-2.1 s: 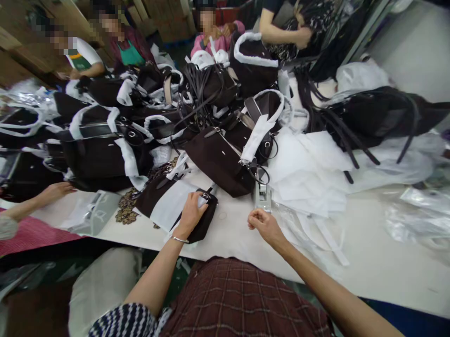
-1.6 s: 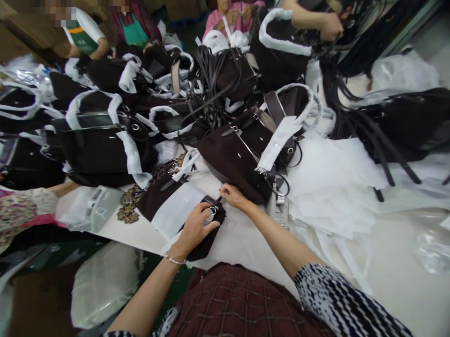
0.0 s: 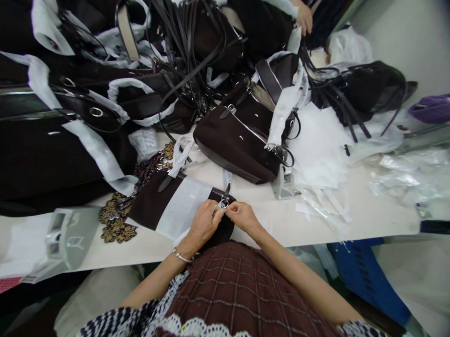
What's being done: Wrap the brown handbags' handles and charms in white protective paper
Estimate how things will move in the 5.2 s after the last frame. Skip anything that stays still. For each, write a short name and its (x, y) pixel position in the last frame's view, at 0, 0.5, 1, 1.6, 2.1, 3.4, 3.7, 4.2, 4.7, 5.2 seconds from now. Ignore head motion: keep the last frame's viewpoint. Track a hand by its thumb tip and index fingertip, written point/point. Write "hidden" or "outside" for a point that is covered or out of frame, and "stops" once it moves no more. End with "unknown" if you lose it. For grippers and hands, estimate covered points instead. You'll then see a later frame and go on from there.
left hand: (221, 210)/(219, 215) (216, 211)/(222, 204) (214, 211)/(219, 209) (217, 214)/(218, 210) (217, 216)/(220, 211) (219, 211)/(220, 210) (217, 212)/(220, 209) (217, 210)/(221, 207) (220, 213)/(221, 212) (219, 213)/(221, 212)

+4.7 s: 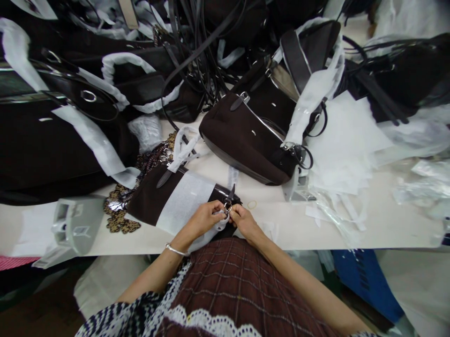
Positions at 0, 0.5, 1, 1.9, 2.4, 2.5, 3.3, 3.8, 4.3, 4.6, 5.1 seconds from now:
left hand: (225, 215)/(226, 215) (225, 216)/(227, 214) (225, 215)/(227, 213) (224, 216)/(226, 213) (223, 217)/(226, 212) (223, 217)/(226, 212) (224, 216)/(225, 211) (224, 215)/(224, 212) (223, 211)/(223, 212) (220, 211)/(222, 211) (220, 208)/(221, 210)
right hand: (228, 211)/(229, 215) (229, 213)/(233, 216) (234, 213)/(233, 216) (233, 213)/(232, 216) (230, 215)/(230, 219) (229, 214)/(229, 218) (229, 213)/(233, 209) (229, 212)/(234, 208) (228, 213)/(223, 206) (229, 210)/(219, 206) (227, 212)/(223, 211)

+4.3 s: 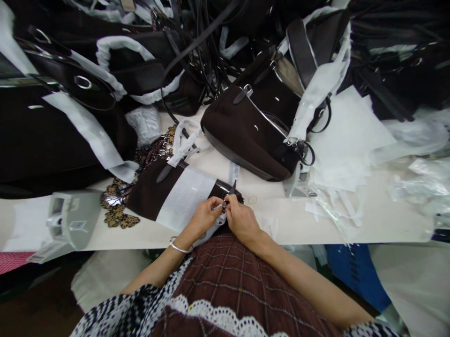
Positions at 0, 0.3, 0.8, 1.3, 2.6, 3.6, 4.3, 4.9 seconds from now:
left hand: (224, 206)/(225, 207) (221, 207)/(224, 207) (221, 204)/(222, 205) (223, 201)/(223, 203) (224, 199)/(227, 201) (228, 198)/(233, 195) (235, 195)/(235, 196) (228, 191)/(227, 198)
right hand: (230, 208)/(225, 201) (230, 206)/(221, 201) (229, 208)/(224, 207) (230, 205)/(224, 200) (233, 200)/(232, 202) (232, 195)/(234, 201) (236, 192)/(234, 194) (233, 197)/(234, 199)

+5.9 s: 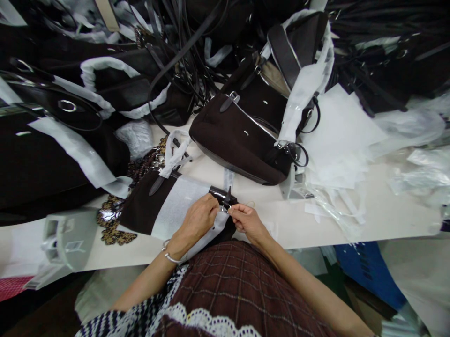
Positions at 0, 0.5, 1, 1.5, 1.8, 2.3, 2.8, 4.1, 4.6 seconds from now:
left hand: (215, 207)/(217, 212) (218, 203)/(219, 209) (219, 199)/(219, 204) (220, 199)/(221, 203) (223, 197)/(225, 196) (237, 201)/(236, 206) stops
right hand: (229, 211)/(231, 213) (229, 202)/(227, 203) (229, 199)/(226, 200) (228, 198)/(228, 202) (238, 194)/(238, 198) (240, 204)/(241, 205) (262, 214)/(261, 216) (238, 199)/(238, 199) (238, 202)/(240, 204)

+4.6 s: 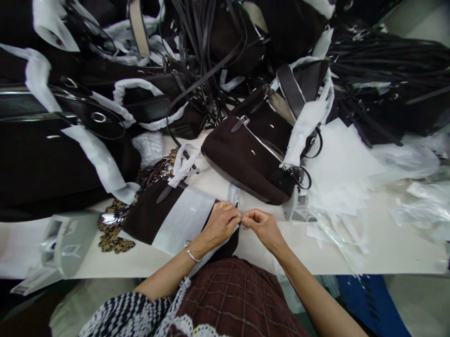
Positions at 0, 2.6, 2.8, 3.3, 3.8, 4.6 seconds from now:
brown handbag with white paper band: (179, 221) hidden hidden hidden hidden outside
brown handbag with paper-wrapped handles: (248, 150) (248, 150) (243, 168) (242, 172) (203, 216) (208, 232)
right hand: (242, 219)/(243, 221) (288, 167)/(294, 160) (274, 161)/(283, 155) (285, 167)/(289, 159) (271, 225)/(275, 212) (263, 230)/(260, 221)

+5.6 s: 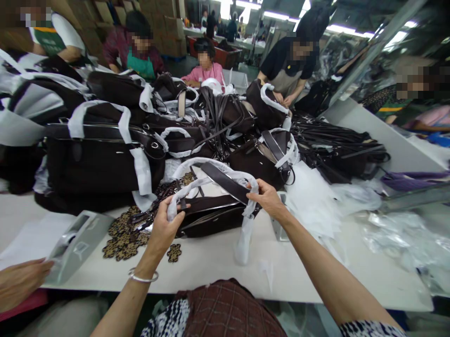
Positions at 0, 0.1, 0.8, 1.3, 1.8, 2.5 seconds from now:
brown handbag with paper-wrapped handles: (212, 208) (213, 202) (212, 194) (217, 201) (218, 200) (220, 207)
left hand: (186, 210)/(178, 195) (188, 211)/(178, 194) (190, 189)/(174, 174) (204, 210)/(204, 205) (202, 190)/(200, 192) (202, 191)/(201, 192)
right hand: (248, 194)/(248, 187) (250, 195)/(249, 190) (244, 189)/(245, 186) (212, 218)/(207, 208) (214, 205)/(209, 199) (206, 234)/(211, 232)

